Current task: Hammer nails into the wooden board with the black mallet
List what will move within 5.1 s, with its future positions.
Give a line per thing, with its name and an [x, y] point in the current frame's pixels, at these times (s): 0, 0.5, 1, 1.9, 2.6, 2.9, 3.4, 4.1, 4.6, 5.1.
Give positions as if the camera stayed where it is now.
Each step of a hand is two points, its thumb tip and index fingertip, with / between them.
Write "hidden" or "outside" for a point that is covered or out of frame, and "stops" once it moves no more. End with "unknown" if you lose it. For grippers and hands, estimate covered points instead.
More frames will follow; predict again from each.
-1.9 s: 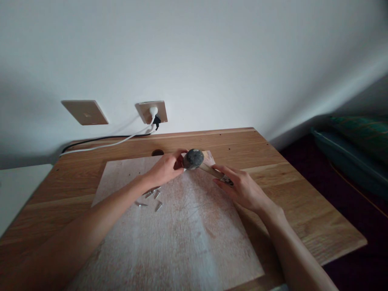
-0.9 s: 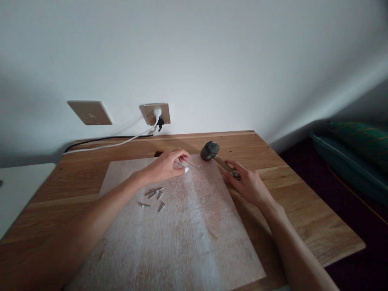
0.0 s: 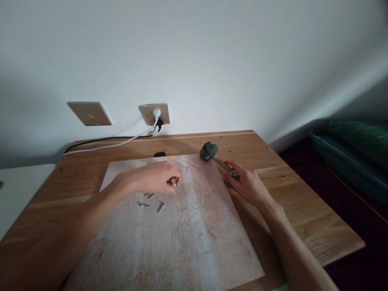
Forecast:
black mallet with wooden handle: [218, 161] [218, 161] [218, 161] [218, 159] [199, 171] [195, 173] stops
small silver nail: [174, 184] [172, 164] [173, 164] [174, 165] hidden hidden hidden hidden hidden hidden
left hand: [167, 184]/[174, 189] [173, 167]/[178, 169] [174, 167]/[179, 169] [175, 171]/[182, 164] [175, 171]/[183, 155] [175, 171]/[181, 160] stops
right hand: [225, 172]/[223, 164] [225, 173]/[223, 164] [225, 173]/[223, 164] [228, 177]/[223, 162] [213, 193]/[203, 171] stops

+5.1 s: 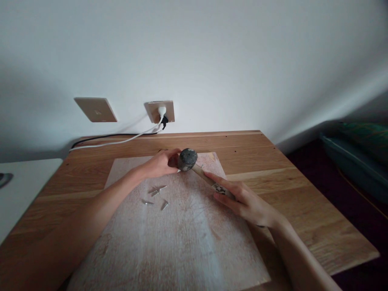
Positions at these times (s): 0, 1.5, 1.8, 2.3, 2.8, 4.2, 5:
black mallet with wooden handle: [201, 173] [200, 173] [200, 173] [202, 170] [212, 161] stops
small silver nail: [162, 187] [162, 187] [162, 187] [162, 187] [162, 187] [168, 166] [170, 166]
left hand: [179, 170]/[186, 160] [179, 169]/[186, 159] [179, 169]/[186, 159] [180, 169]/[185, 162] [176, 168]/[183, 158] [167, 167]/[171, 170] [171, 169]/[174, 170]
right hand: [217, 196]/[206, 172] [216, 194]/[205, 171] [217, 194]/[206, 171] [217, 192]/[206, 169] [221, 181]/[214, 160] stops

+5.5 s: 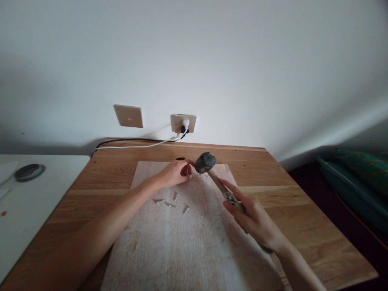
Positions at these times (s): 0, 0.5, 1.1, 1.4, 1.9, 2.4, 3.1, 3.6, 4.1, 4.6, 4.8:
black mallet with wooden handle: [221, 178] [212, 184] [209, 185] [209, 184] [209, 184] [210, 185] [210, 185] [221, 195] [224, 210] stops
small silver nail: [175, 196] [175, 196] [175, 196] [175, 196] [175, 196] [175, 196] [175, 196] [175, 196] [179, 185] [182, 175] [179, 169]
left hand: [186, 176]/[194, 170] [184, 176]/[195, 165] [184, 175]/[194, 167] [184, 176]/[194, 168] [184, 175]/[194, 167] [184, 175]/[195, 166] [184, 174]/[195, 167] [184, 176]/[195, 166] [172, 197]/[177, 192] [176, 181]/[180, 184] [177, 175]/[180, 177]

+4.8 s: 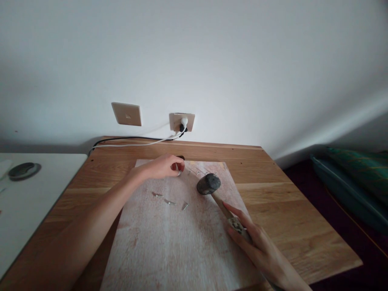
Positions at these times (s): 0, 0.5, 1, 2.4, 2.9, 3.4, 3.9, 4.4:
black mallet with wooden handle: [222, 206] [222, 206] [222, 206] [218, 205] [210, 183] [203, 181] [199, 184] [199, 184]
left hand: [176, 173]/[179, 175] [177, 174]/[179, 174] [176, 174]/[177, 174] [176, 174]/[181, 173] [177, 174]/[183, 168] [175, 175]/[184, 167] [176, 175]/[184, 165] [175, 174]/[185, 164]
right hand: [231, 227]/[224, 204] [230, 227]/[223, 204] [230, 227]/[223, 204] [227, 227]/[221, 201] [216, 202]/[211, 181] [210, 199]/[203, 178] [207, 202]/[199, 181] [207, 201]/[200, 181]

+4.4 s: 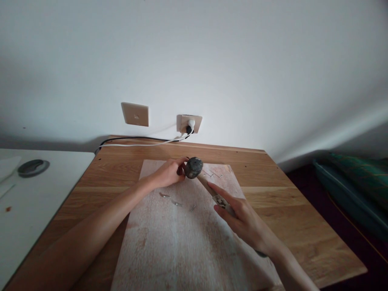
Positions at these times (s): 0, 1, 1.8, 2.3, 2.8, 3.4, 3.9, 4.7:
black mallet with wooden handle: [208, 186] [209, 186] [224, 210] stops
small silver nail: [193, 208] [193, 208] hidden hidden [177, 169] [177, 168] [177, 168] [178, 171]
left hand: [182, 175]/[192, 165] [181, 174]/[192, 166] [196, 211]/[196, 205] [194, 206]/[197, 209] [176, 173]/[179, 173] [178, 174]/[181, 174] stops
right hand: [216, 203]/[208, 182] [215, 205]/[208, 183] [232, 231]/[224, 206] stops

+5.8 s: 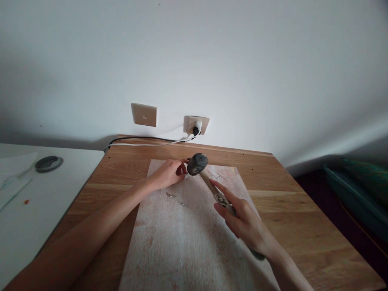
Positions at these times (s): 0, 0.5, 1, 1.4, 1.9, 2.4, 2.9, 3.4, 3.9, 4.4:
black mallet with wooden handle: [216, 195] [208, 186] [208, 186] [207, 187] [208, 186] [207, 188] [214, 194] [221, 209] stops
small silver nail: [183, 204] [183, 204] [183, 204] [183, 204] [183, 204] [183, 204] [183, 204] [186, 204] [185, 198] [169, 167]
left hand: [181, 175]/[189, 170] [180, 176]/[190, 167] [181, 175]/[189, 167] [180, 176]/[190, 167] [180, 175]/[190, 168] [181, 175]/[190, 167] [182, 176]/[189, 166] [179, 208]/[184, 206] [175, 201]/[184, 201] [167, 171]/[170, 174]

